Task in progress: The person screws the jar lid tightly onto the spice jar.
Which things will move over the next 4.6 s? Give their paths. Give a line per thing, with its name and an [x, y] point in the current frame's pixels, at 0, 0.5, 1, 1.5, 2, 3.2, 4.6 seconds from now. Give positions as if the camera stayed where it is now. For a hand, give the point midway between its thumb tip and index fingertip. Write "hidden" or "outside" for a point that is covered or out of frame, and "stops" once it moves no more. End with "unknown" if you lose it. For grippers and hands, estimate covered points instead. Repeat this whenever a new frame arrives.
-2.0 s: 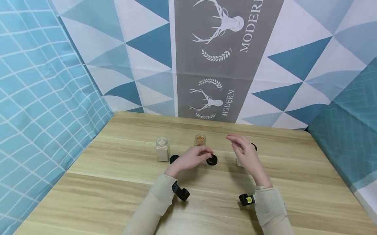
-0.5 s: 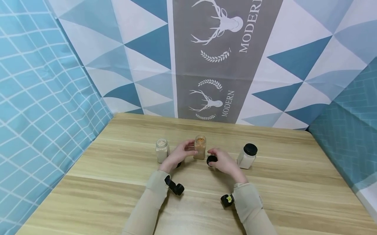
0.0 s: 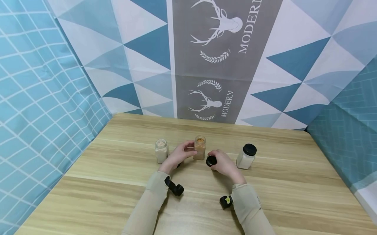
black jar lid: [211, 161] [211, 160] [211, 158] [211, 156] [212, 151] [214, 144] [208, 140]
right hand: [206, 162] [207, 159] [207, 157] [207, 155] [209, 151] [213, 142] [207, 141]

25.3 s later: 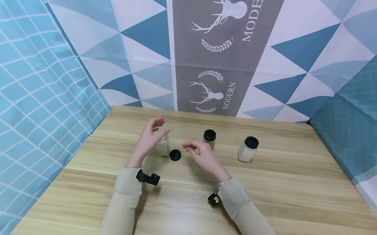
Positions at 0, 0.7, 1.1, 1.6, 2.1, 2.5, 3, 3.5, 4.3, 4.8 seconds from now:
black jar lid: [176, 155] [174, 155] [174, 155] [173, 155] [174, 146] [174, 136] [165, 133] [161, 134] stops
left hand: [163, 124] [156, 145] stops
right hand: [182, 148] [172, 156] [168, 155] [169, 156] [169, 146] [170, 136] [161, 134] stops

